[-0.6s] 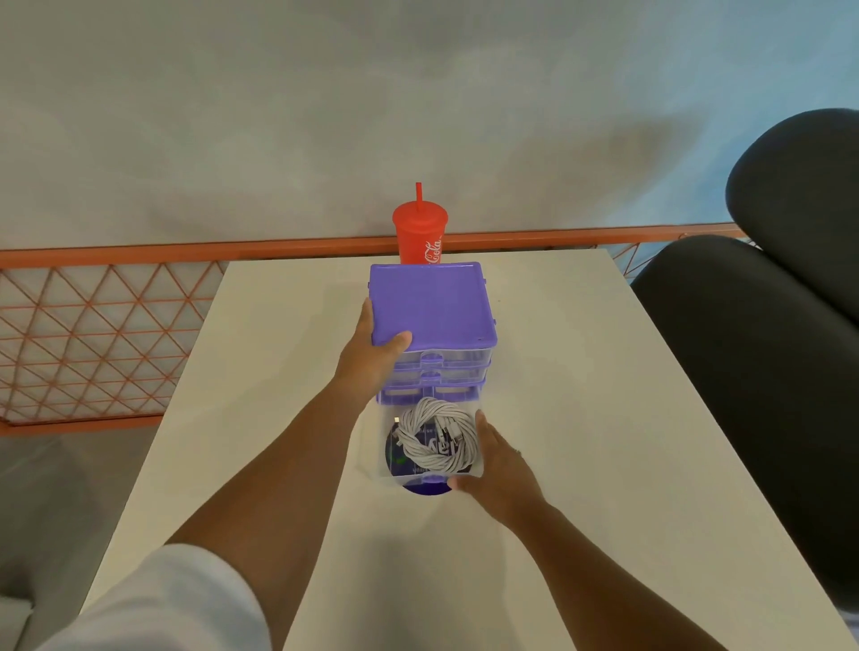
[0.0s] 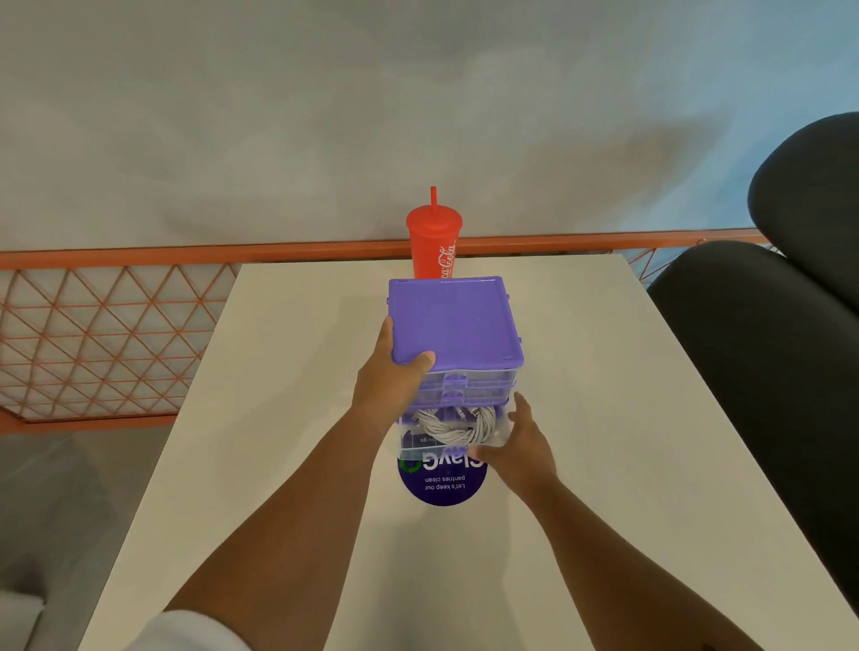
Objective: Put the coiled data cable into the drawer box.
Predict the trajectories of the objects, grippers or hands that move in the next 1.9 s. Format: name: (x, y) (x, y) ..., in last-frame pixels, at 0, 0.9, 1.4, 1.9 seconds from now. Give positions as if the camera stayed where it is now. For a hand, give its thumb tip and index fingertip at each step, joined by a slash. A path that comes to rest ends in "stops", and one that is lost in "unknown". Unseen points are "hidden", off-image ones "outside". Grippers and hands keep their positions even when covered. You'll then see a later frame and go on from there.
purple drawer box: (455, 344) (455, 348) (436, 337) (443, 335)
clear plastic drawer with purple handle: (454, 432) (452, 418) (437, 404) (440, 402)
left hand: (430, 348)/(392, 313) (429, 352)/(389, 317) (409, 336)/(374, 303) (416, 337)/(385, 303)
right hand: (473, 452)/(502, 400) (464, 410)/(492, 395) (473, 397)/(471, 379) (475, 398)/(469, 389)

